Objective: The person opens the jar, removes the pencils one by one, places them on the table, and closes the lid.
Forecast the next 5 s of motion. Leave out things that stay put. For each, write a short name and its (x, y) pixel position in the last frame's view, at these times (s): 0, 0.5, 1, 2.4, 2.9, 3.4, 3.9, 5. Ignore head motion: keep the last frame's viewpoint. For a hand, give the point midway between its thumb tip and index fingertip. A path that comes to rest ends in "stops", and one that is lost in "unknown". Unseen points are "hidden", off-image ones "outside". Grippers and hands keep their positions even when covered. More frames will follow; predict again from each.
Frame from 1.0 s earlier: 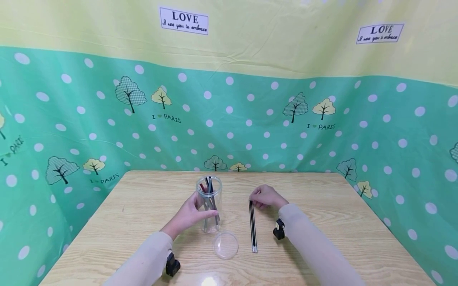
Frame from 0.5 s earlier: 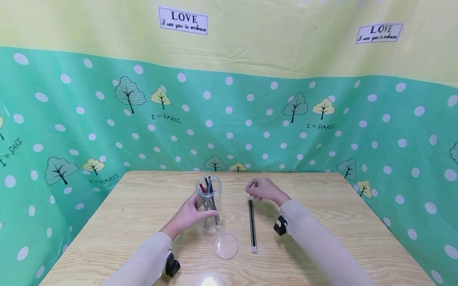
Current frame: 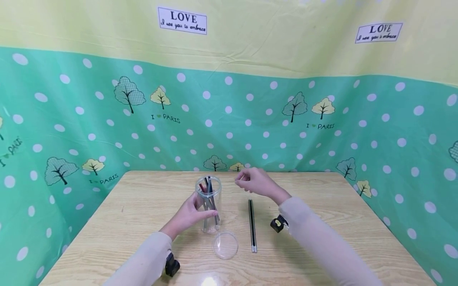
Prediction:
teal striped pencil: hidden hidden hidden hidden hidden (210, 194) (214, 185) (231, 165)
right hand: (233, 183) (220, 182) (207, 188) (198, 194) (202, 184) (206, 171) (214, 159) (239, 139)

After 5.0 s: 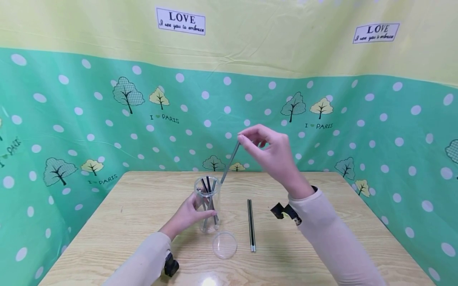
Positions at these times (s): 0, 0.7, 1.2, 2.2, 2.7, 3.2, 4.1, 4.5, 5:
teal striped pencil: (229, 164) (250, 174) (255, 189) (257, 220) (257, 225) stops
right hand: (237, 139) (250, 142) (252, 156) (253, 191) (252, 199) (250, 202) (249, 201) (248, 194) (240, 184)

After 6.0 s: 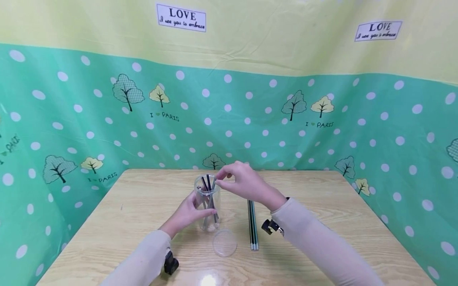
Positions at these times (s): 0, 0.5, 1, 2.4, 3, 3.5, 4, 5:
teal striped pencil: hidden hidden hidden hidden (208, 190) (212, 183) (219, 173) (238, 163)
right hand: (213, 183) (200, 190) (196, 193) (197, 187) (207, 169) (213, 159) (225, 146) (246, 135)

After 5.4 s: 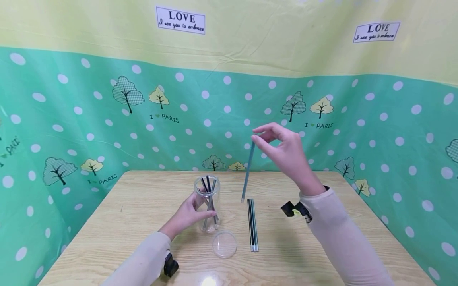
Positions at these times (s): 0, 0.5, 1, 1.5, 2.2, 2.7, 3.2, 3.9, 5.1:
teal striped pencil: (248, 172) (253, 179) (260, 192) (260, 209) (259, 221) (258, 224) (257, 224) (257, 229) (257, 229)
right hand: (251, 136) (254, 145) (258, 161) (257, 180) (255, 195) (252, 201) (251, 201) (250, 188) (217, 178)

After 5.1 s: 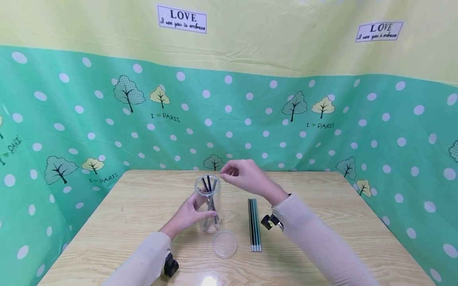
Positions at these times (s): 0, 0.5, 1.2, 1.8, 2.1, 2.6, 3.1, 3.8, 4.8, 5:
red striped pencil: hidden hidden hidden hidden hidden (206, 201) (208, 196) (213, 181) (235, 164) (240, 167)
right hand: (218, 177) (201, 188) (195, 194) (196, 196) (196, 195) (199, 185) (204, 172) (214, 156) (239, 139) (242, 139)

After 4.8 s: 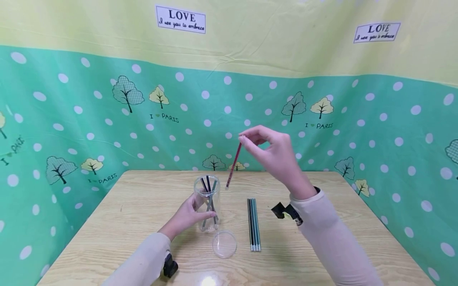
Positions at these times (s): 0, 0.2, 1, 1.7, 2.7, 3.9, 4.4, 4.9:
red striped pencil: (234, 164) (238, 167) (255, 190) (261, 218) (259, 226) stops
right hand: (238, 139) (241, 140) (253, 159) (256, 188) (254, 201) (245, 180) (229, 176) (210, 182)

